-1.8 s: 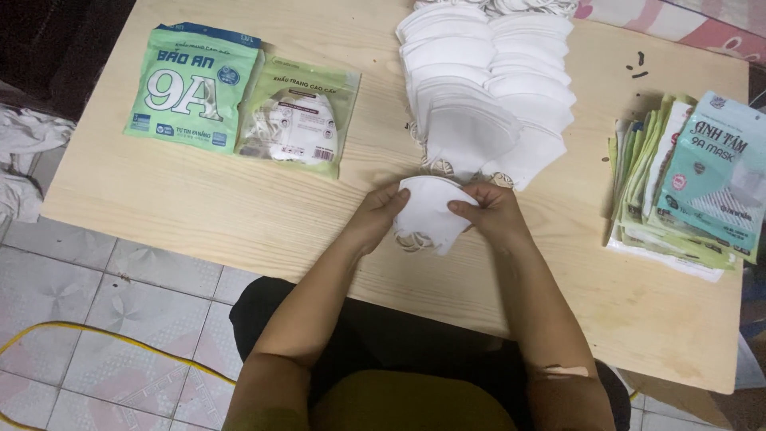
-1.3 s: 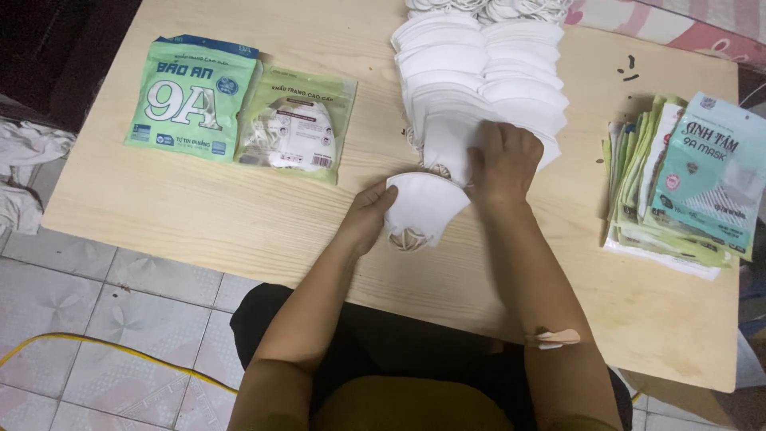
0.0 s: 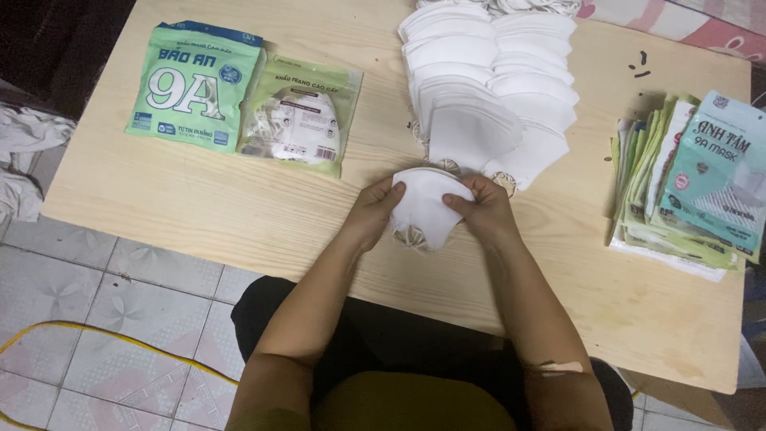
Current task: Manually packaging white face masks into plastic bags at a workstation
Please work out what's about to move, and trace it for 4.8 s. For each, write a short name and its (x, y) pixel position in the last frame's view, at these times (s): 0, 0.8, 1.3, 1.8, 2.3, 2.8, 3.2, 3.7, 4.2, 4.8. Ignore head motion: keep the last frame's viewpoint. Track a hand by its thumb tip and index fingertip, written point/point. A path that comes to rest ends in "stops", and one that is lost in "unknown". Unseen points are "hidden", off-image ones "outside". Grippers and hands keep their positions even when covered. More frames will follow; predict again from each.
white face mask: (469, 138) (470, 142) (493, 146) (443, 206) (432, 210) hidden hidden hidden hidden hidden
white face mask: hidden hidden hidden (489, 142) (489, 142) (485, 143) (487, 148) (437, 202) hidden hidden
white face mask: hidden hidden hidden hidden hidden hidden hidden (471, 138) (464, 136) (481, 158)
right hand: (439, 195)/(451, 189) (502, 151)/(512, 140) (535, 149)/(534, 141) (473, 188)/(470, 190) (464, 182)/(464, 177) (509, 155)/(523, 146) (521, 152)/(530, 149) (465, 186)/(473, 185) (482, 151)/(495, 140) (515, 157)/(524, 156)

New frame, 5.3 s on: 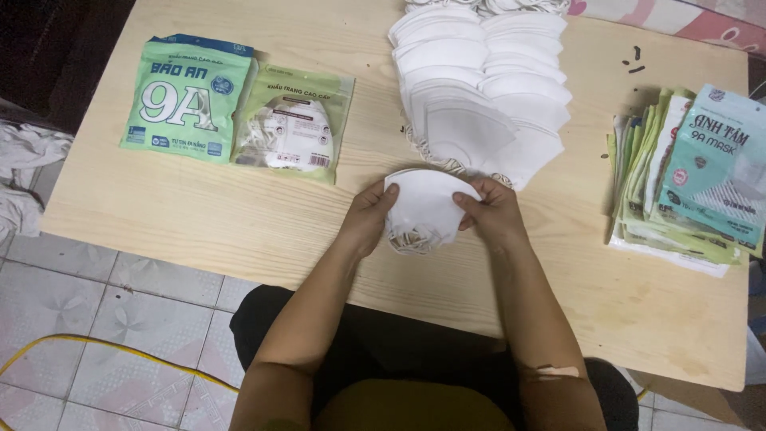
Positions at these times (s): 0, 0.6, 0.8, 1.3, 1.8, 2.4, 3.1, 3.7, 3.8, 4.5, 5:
white face mask: (464, 138) (460, 136) (459, 137) (482, 158) (431, 206) hidden hidden hidden hidden hidden hidden
white face mask: hidden hidden hidden hidden (463, 129) (459, 128) (499, 156) (439, 206) (436, 207) (465, 200) (430, 210)
left hand: (399, 185)/(408, 178) (401, 188)/(408, 179) (401, 188)/(408, 180) (399, 187)/(405, 180) (404, 186)/(410, 180) (405, 191)/(410, 183) (402, 189)/(407, 183) (400, 183)/(410, 178) (400, 181)/(411, 176) (405, 190)/(412, 182) (413, 200)/(408, 172)
right hand: (454, 194)/(463, 192) (489, 138)/(500, 121) (486, 142)/(493, 129) (528, 144)/(532, 138) (463, 186)/(463, 186) (482, 138)/(498, 109) (542, 144)/(552, 144) (469, 189)/(476, 184) (468, 189)/(474, 184) (497, 182)/(504, 177) (459, 193)/(465, 188)

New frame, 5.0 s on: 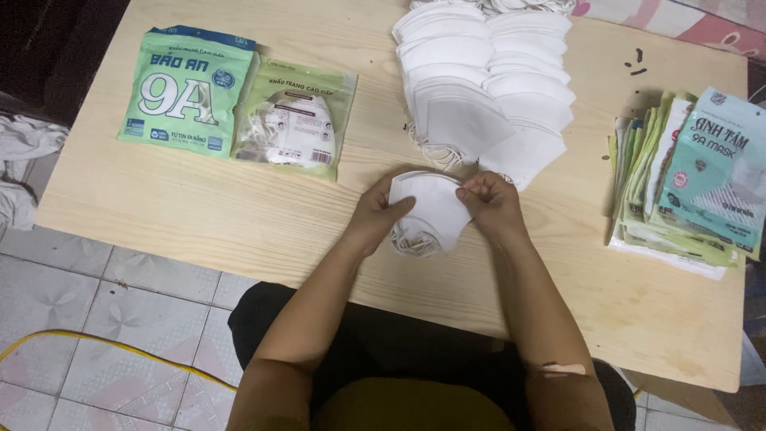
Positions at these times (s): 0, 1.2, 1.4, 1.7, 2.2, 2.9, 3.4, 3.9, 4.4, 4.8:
stack of white face masks: (429, 211) (431, 195) (426, 194) (433, 208) (422, 210) (440, 215) (440, 213) (437, 213) (435, 214) (443, 215)
white face mask: (464, 127) (466, 116) (490, 147) (442, 206) (461, 198) hidden hidden hidden hidden hidden
white face mask: hidden hidden hidden (520, 145) (520, 145) (509, 151) (517, 160) (443, 210) (436, 213) hidden
left hand: (415, 199)/(411, 170) (405, 189)/(418, 178) (408, 189)/(418, 174) (405, 175)/(424, 184) (405, 186)/(414, 197) (417, 193)/(423, 195) (422, 194)/(426, 189) (411, 187)/(428, 189) (412, 193)/(424, 188) (416, 198)/(429, 192)
right hand: (461, 193)/(467, 187) (505, 123)/(515, 123) (534, 137)/(545, 139) (473, 189)/(477, 182) (498, 183)/(505, 179) (521, 157)/(546, 131) (533, 161)/(551, 155) (452, 200)/(464, 195) (442, 199)/(452, 188) (525, 155)/(547, 127)

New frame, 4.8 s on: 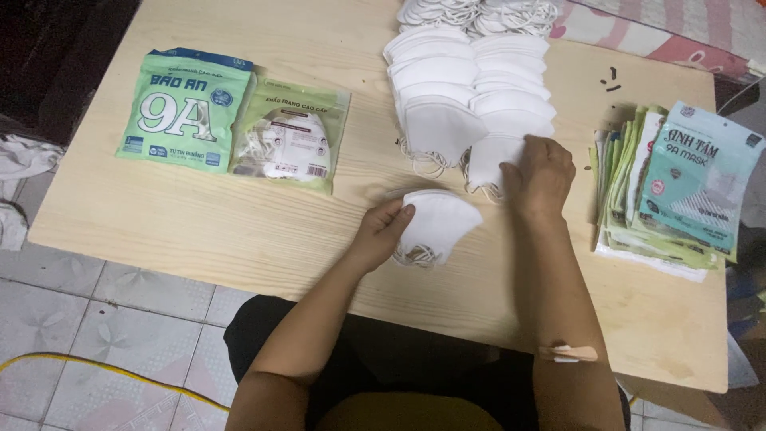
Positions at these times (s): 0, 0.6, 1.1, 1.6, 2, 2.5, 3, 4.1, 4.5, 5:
stack of white face masks: (434, 225) (423, 224) (428, 224) (418, 226) (425, 224) (430, 225) (419, 225) (431, 229) stops
white face mask: (494, 160) (493, 201) (436, 220) (452, 208) (426, 224) hidden hidden hidden hidden hidden
white face mask: hidden hidden (507, 156) (507, 156) (507, 156) (494, 157) (480, 207) hidden hidden hidden
left hand: (409, 209)/(420, 203) (402, 202)/(413, 196) (399, 198)/(413, 193) (400, 204)/(410, 197) (395, 193)/(411, 196) (404, 204)/(413, 198) (405, 204)/(413, 196) (409, 212)/(415, 205) (410, 213)/(418, 206) (405, 217)/(402, 185)
right hand: (511, 166)/(530, 140) (516, 187)/(528, 169) (453, 206)/(456, 194) (477, 193)/(482, 182) (444, 203)/(447, 196) (510, 160)/(532, 133) (497, 196)/(502, 186) (500, 160)/(506, 151) (553, 141)/(559, 133) (517, 139)/(524, 127)

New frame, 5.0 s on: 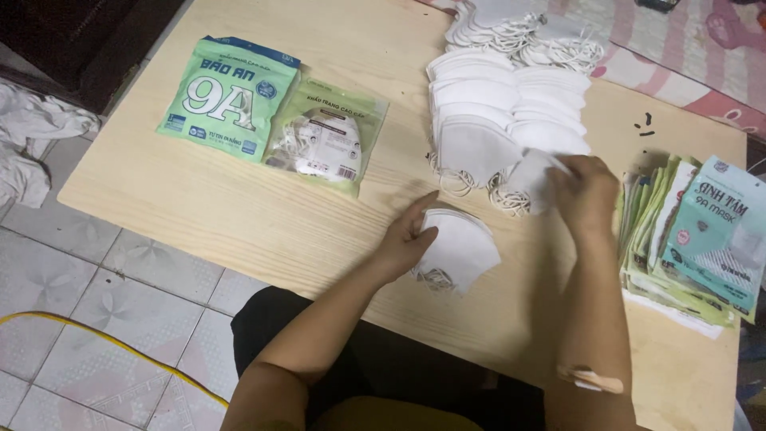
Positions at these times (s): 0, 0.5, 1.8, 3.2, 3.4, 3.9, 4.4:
white face mask: (537, 178) (471, 254) hidden hidden hidden hidden hidden
white face mask: (476, 150) (476, 150) (485, 189) hidden hidden hidden hidden
white face mask: hidden hidden hidden (470, 152) (494, 165) (463, 239) (458, 242)
left hand: (430, 231)/(431, 199) (432, 215)/(442, 215) (432, 215)/(440, 210) (428, 218)/(438, 217) (429, 216)/(440, 216) (423, 212)/(438, 214) (425, 210)/(441, 217)
right hand: (551, 170)/(559, 159) (476, 238)/(479, 227) (516, 181)/(523, 175) (497, 154)/(500, 150) (522, 174)/(534, 164) (487, 231)/(489, 221) (481, 236)/(486, 226)

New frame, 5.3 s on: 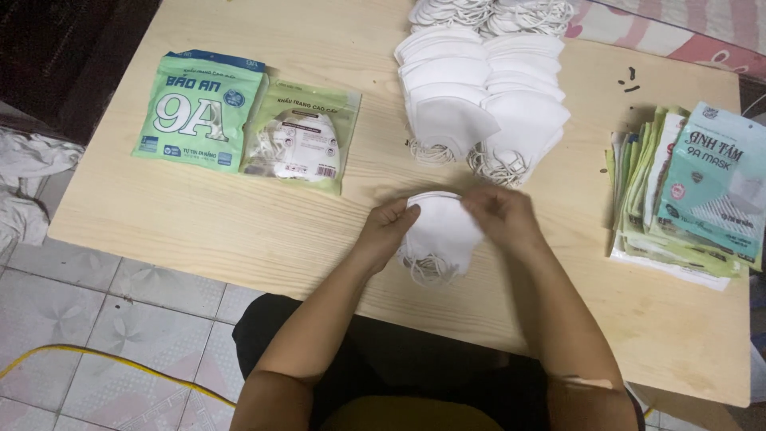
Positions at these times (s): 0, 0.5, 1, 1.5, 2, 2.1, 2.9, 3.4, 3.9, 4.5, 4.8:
white face mask: (454, 125) (440, 126) (451, 216) (441, 227) hidden hidden hidden hidden hidden hidden hidden
white face mask: hidden hidden (523, 127) (523, 127) (509, 129) (509, 131) (488, 216) (456, 227) (471, 229) (455, 239) hidden
left hand: (417, 206)/(428, 203) (418, 206)/(426, 202) (412, 201)/(426, 198) (419, 207)/(429, 201) (419, 209)/(428, 203) (419, 208)/(429, 203) (416, 207)/(426, 201) (420, 204)/(434, 203) (417, 207)/(417, 178) (422, 210)/(429, 205) (428, 213)/(436, 205)
right hand: (464, 203)/(468, 194) (463, 130)/(466, 121) (472, 201)/(473, 197) (462, 211)/(459, 205) (518, 133)/(539, 97) (523, 132)/(540, 103) (510, 192)/(523, 171) (471, 208)/(478, 198) (485, 208)/(490, 196) (492, 151)/(496, 138) (506, 131)/(522, 96)

